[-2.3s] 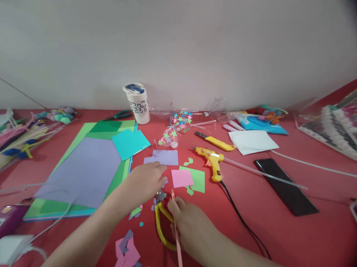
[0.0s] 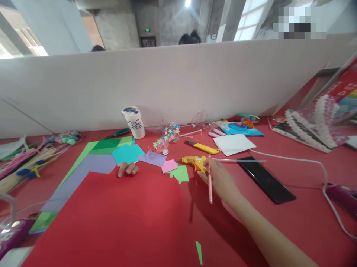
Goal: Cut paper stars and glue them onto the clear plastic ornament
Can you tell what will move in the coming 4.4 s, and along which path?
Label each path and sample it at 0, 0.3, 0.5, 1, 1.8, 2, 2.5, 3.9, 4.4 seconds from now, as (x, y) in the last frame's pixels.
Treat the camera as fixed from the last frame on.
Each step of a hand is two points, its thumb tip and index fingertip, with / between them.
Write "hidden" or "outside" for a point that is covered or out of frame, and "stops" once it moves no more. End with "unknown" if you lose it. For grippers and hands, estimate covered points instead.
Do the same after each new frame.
large red paper sheet: (117, 219) (145, 222) (201, 213) (206, 196) (197, 195) stops
pink pencil: (210, 180) (215, 185) (220, 179) (208, 165) (191, 188) (190, 194) (196, 190) stops
left hand: (123, 164)/(135, 175) (146, 167)/(144, 178) (144, 169)/(149, 168) (196, 241)/(200, 221) (179, 222)/(176, 205) (181, 224)/(175, 210) (187, 228)/(178, 211) stops
right hand: (198, 170)/(195, 164) (193, 179)/(194, 176) (202, 168)/(199, 163) (200, 159)/(201, 157) (171, 191)/(170, 191) (172, 193)/(170, 193) (175, 194)/(174, 196) (173, 192)/(173, 196) (174, 189)/(174, 193)

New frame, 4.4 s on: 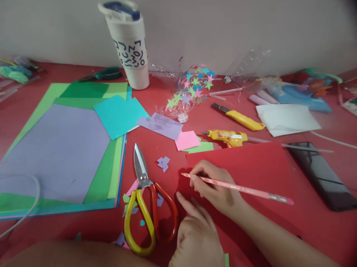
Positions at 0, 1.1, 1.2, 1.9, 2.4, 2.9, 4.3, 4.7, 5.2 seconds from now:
pink pencil: (237, 188) (242, 190) (242, 190) (244, 191) (240, 191) (233, 193) (236, 205) (245, 205) (249, 204)
left hand: (206, 221)/(192, 201) (206, 220)/(192, 202) (206, 220)/(193, 202) (205, 222)/(193, 202) (206, 221)/(192, 202) (206, 222)/(193, 203) (212, 227)/(197, 210) (206, 223)/(194, 204) (204, 221)/(192, 203)
right hand: (193, 176)/(194, 183) (197, 181)/(200, 188) (198, 181)/(200, 189) (198, 183)/(201, 191) (196, 182)/(197, 190) (190, 183)/(190, 189) (191, 184)/(189, 189) (197, 182)/(198, 189) (200, 181)/(201, 189)

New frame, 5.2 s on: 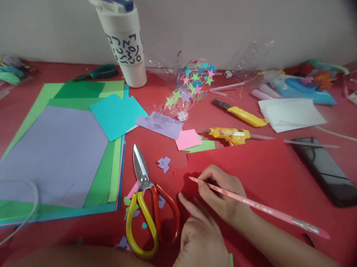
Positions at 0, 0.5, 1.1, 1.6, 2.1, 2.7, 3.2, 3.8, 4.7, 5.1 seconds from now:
pink pencil: (254, 205) (253, 206) (250, 210) (259, 204) (253, 210) (255, 207) (251, 214) (246, 216) (247, 206) (243, 180)
left hand: (208, 222)/(194, 203) (212, 223)/(195, 203) (208, 223)/(195, 203) (211, 223)/(195, 202) (206, 223)/(195, 203) (209, 223)/(195, 203) (207, 223)/(196, 205) (207, 226)/(195, 213) (210, 224)/(194, 207) (208, 226)/(201, 198)
right hand: (202, 182)/(204, 189) (201, 181)/(202, 188) (200, 183)/(199, 190) (204, 181)/(204, 189) (201, 183)/(202, 190) (202, 181)/(204, 189) (197, 188)/(199, 195) (190, 192)/(195, 200) (194, 189)/(198, 196) (201, 169)/(201, 174)

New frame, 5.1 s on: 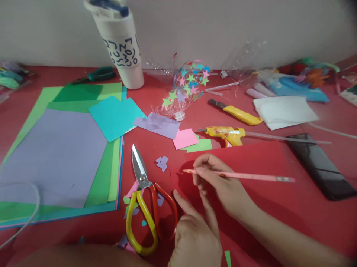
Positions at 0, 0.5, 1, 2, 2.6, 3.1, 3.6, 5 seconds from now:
large red paper sheet: (244, 199) (242, 203) (242, 199) (240, 192) (239, 189) stops
pink pencil: (238, 176) (245, 183) (247, 183) (242, 190) (244, 204) (242, 202) (242, 199) (250, 203)
left hand: (206, 222)/(199, 196) (208, 219)/(198, 196) (212, 219)/(198, 197) (204, 223)/(195, 200) (208, 224)/(200, 202) (207, 226)/(196, 204) stops
right hand: (198, 167)/(198, 172) (200, 175)/(201, 177) (203, 178)/(202, 181) (198, 188)/(199, 192) (199, 192)/(200, 203) (197, 193)/(199, 204) (196, 186)/(197, 193) (202, 192)/(206, 199)

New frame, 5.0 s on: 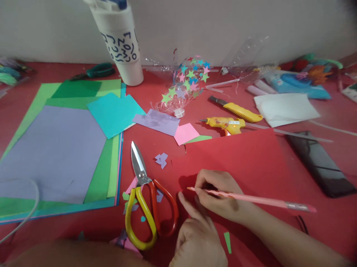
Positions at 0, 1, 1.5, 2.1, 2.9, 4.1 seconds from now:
pink pencil: (249, 199) (243, 201) (252, 201) (249, 208) (245, 204) (248, 182)
right hand: (201, 188)/(204, 195) (196, 186)/(197, 195) (200, 185)/(203, 194) (196, 188)/(198, 199) (195, 188)/(197, 197) (200, 172)/(202, 182)

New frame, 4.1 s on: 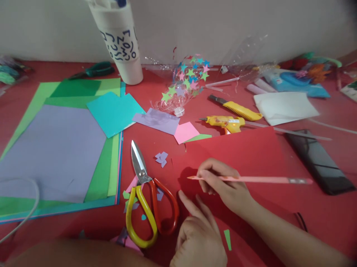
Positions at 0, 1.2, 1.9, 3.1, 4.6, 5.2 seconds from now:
large red paper sheet: (239, 183) (239, 183) (239, 183) (239, 183) (220, 121) hidden
pink pencil: (248, 179) (186, 153) (177, 146) (182, 168) hidden (181, 155)
scissors with yellow and red handles: (144, 182) (144, 182) (144, 187) (215, 143) (225, 170) (225, 183)
left hand: (209, 220)/(198, 198) (190, 217)/(191, 210) (142, 191)/(153, 186) (162, 159)/(166, 159) (164, 155)/(158, 157) (150, 148)/(126, 148)
right hand: (201, 170)/(202, 180) (202, 161)/(193, 164) (190, 153)/(187, 142) (234, 162)/(234, 149) (224, 190)/(236, 190) (232, 221)/(231, 209)

